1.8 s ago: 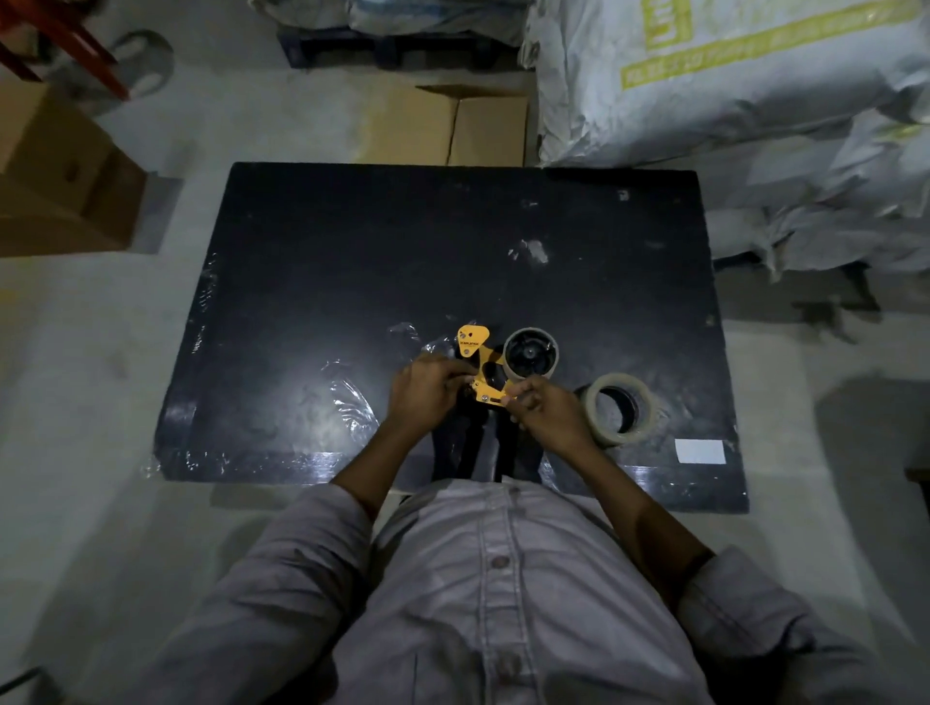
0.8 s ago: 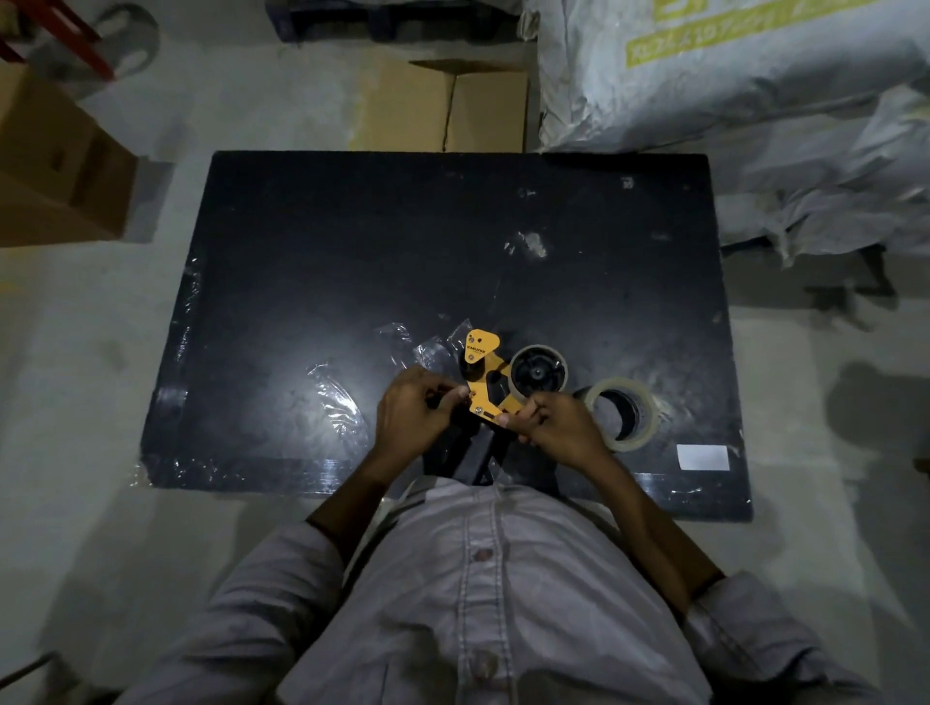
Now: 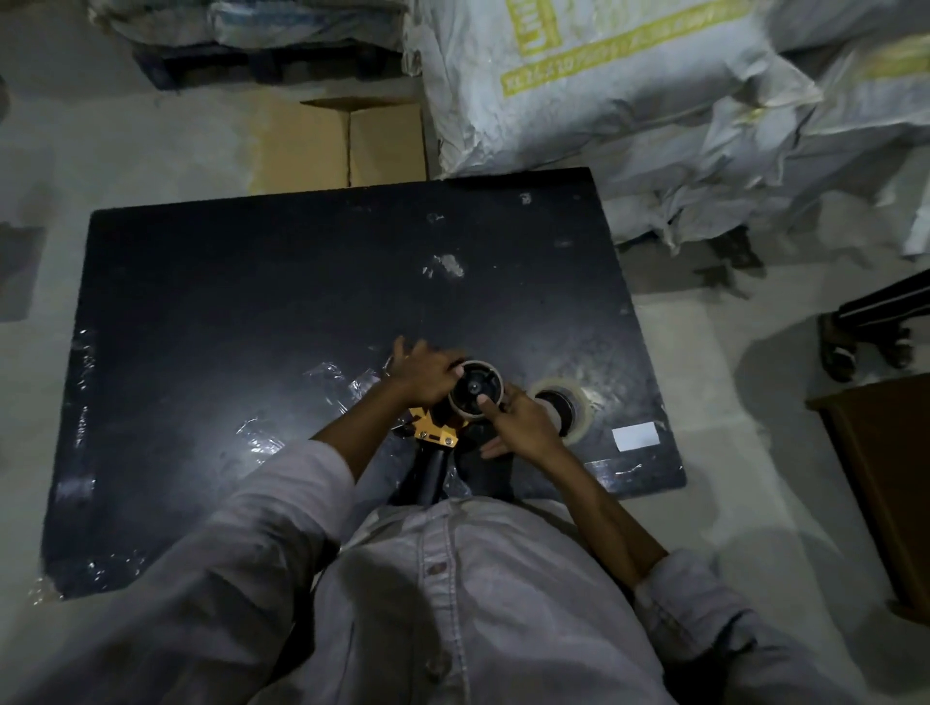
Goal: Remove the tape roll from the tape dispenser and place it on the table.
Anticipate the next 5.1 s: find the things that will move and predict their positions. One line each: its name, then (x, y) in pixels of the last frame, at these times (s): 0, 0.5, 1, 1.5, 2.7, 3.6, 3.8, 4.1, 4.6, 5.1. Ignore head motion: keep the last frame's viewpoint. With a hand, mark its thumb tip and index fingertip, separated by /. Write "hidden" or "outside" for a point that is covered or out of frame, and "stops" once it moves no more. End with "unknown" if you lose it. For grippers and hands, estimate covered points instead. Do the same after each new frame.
left hand: (459, 359)/(468, 348) (456, 398)/(458, 364) (456, 385)/(468, 372) (458, 397)/(461, 374) (468, 399)/(464, 395) (467, 396)/(455, 388) (462, 393)/(454, 385) (461, 396)/(456, 383) stops

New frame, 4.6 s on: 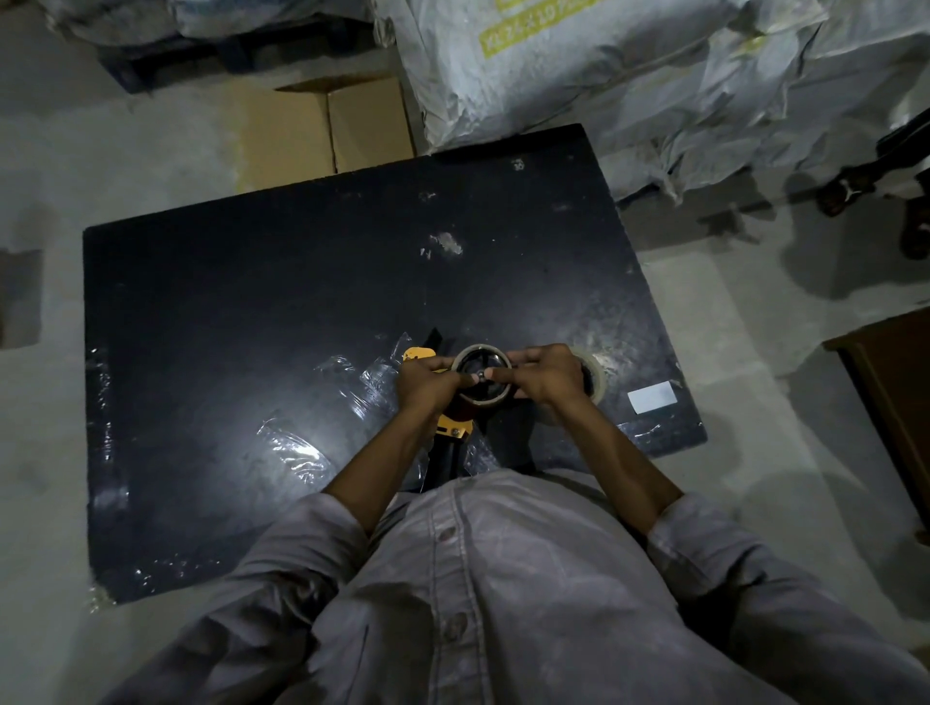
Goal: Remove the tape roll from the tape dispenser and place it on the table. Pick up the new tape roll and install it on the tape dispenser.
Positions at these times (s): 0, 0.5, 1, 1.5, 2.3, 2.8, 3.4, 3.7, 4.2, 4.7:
nearly empty tape roll: (481, 375) (481, 374) (482, 373) (482, 373) (486, 370) (488, 373) (503, 367) (488, 349) (514, 305) (520, 305)
left hand: (474, 378)/(463, 361) (479, 378)/(462, 361) (475, 374)/(460, 364) (470, 370)/(460, 362) (466, 365)/(457, 360) (465, 366)/(459, 359) (472, 362)/(468, 357) (458, 343)/(456, 337) (467, 318)/(471, 307) (445, 324)/(453, 318)
right hand: (481, 372)/(502, 365) (481, 370)/(502, 362) (485, 370)/(505, 357) (485, 373)/(505, 358) (481, 361)/(504, 354) (480, 379)/(507, 358) (495, 355)/(518, 355) (512, 328)/(512, 325) (542, 296)/(543, 299) (545, 302)/(545, 303)

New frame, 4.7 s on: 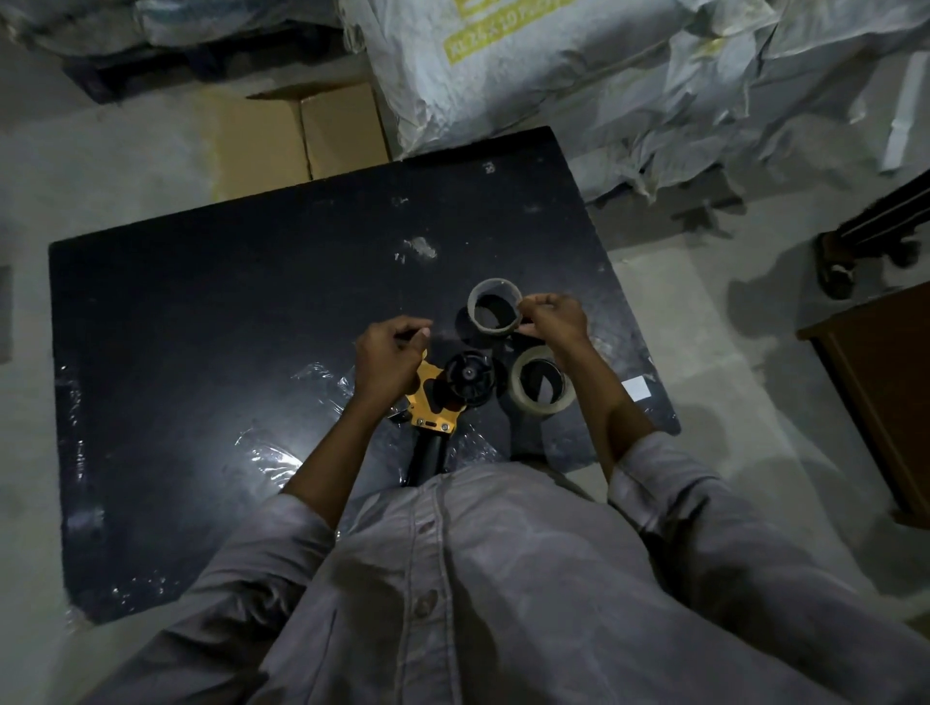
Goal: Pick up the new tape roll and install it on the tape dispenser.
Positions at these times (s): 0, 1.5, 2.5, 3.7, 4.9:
full clear tape roll: (542, 381) (503, 378) (494, 366) (457, 375) (458, 357)
left hand: (420, 327)/(427, 321) (485, 365)/(480, 335) (427, 339)/(431, 338) (435, 372)/(434, 359) (435, 379)/(435, 350)
right hand: (519, 302)/(519, 304) (501, 413)/(499, 322) (482, 392)/(500, 305) (453, 412)/(464, 318) (475, 418)/(472, 329)

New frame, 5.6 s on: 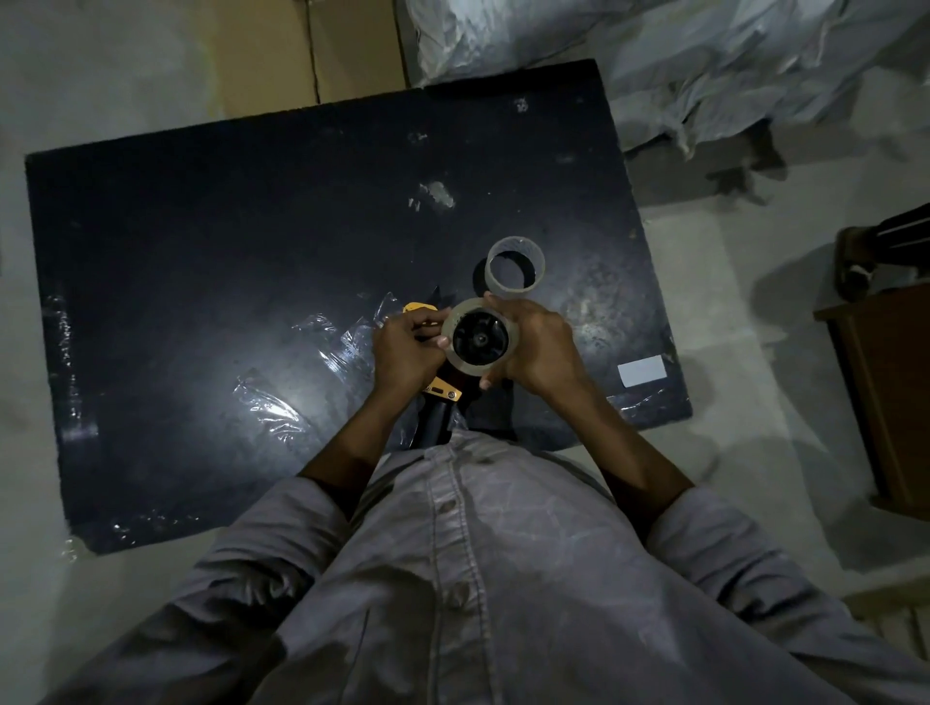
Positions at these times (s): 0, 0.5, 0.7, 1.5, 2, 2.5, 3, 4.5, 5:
left hand: (443, 342)/(446, 313) (456, 351)/(445, 310) (475, 366)/(454, 302) (472, 361)/(450, 302) (475, 363)/(455, 300) (469, 364)/(456, 311) (466, 364)/(448, 319) (440, 337)/(443, 317) (438, 337)/(443, 323)
right hand: (478, 387)/(486, 292) (505, 379)/(505, 299) (504, 372)/(504, 293) (510, 366)/(504, 291) (505, 371)/(507, 295) (502, 363)/(488, 295) (515, 367)/(493, 304) (509, 363)/(484, 300) (512, 362)/(463, 311)

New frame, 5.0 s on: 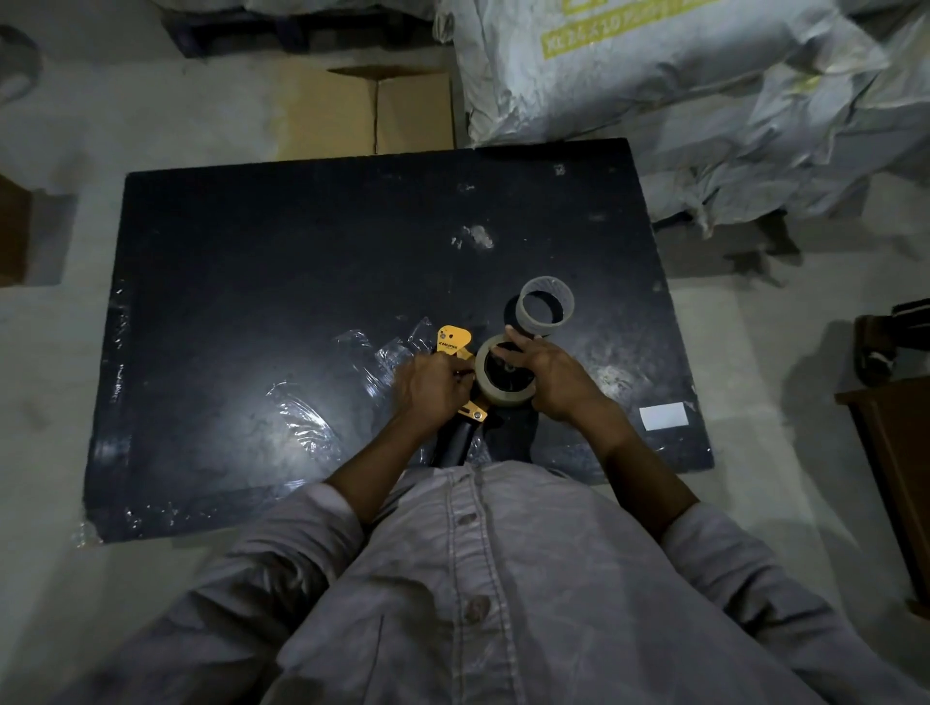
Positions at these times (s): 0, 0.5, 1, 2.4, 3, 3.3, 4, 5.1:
left hand: (468, 362)/(473, 349) (481, 376)/(476, 363) (476, 380)/(476, 370) (471, 372)/(472, 370) (462, 375)/(459, 374) (476, 382)/(462, 382) (470, 368)/(468, 357) (473, 356)/(471, 359)
right hand: (537, 393)/(493, 341) (529, 394)/(492, 342) (530, 395)/(494, 341) (520, 404)/(497, 339) (511, 411)/(495, 338) stops

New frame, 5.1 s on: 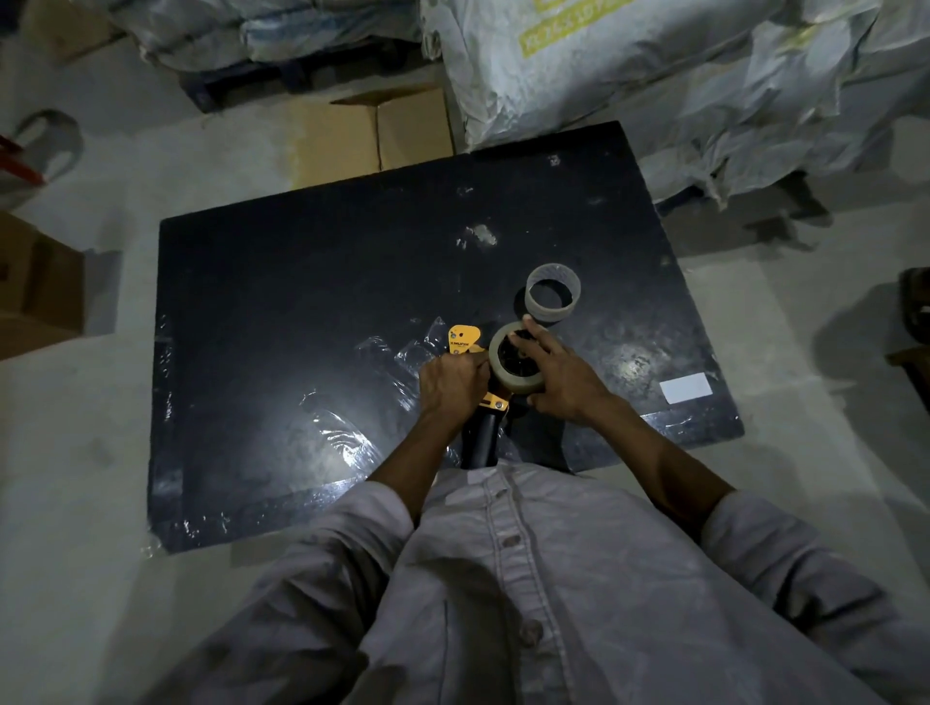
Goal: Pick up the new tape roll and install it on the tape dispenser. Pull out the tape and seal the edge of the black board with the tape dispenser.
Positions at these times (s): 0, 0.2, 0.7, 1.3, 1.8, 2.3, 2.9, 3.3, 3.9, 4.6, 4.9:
yellow and black tape dispenser: (490, 387) (490, 387) (490, 387) (490, 387) (490, 387) (476, 392) (461, 381) (456, 369) stops
full clear tape roll: (522, 358) (522, 356) (521, 355) (522, 355) (522, 358) (508, 360) (485, 343) (468, 325) (461, 331) (463, 329) (461, 319)
left hand: (486, 348)/(485, 352) (487, 348)/(485, 353) (480, 346)/(483, 354) (486, 358)/(487, 364) (486, 372)/(485, 370) (470, 374)/(473, 376) (447, 372)/(447, 372) (444, 359)/(444, 367) (439, 377)/(441, 375) (432, 397)/(433, 402) (430, 400)/(429, 394)
right hand: (528, 400)/(514, 326) (522, 396)/(513, 328) (518, 392)/(510, 331) (537, 389)/(506, 333) (519, 404)/(552, 360) (461, 424)/(478, 434) (475, 409)/(496, 435) (483, 383)/(513, 406) (464, 406)/(485, 369) (479, 393)/(495, 363) (488, 382)/(498, 350)

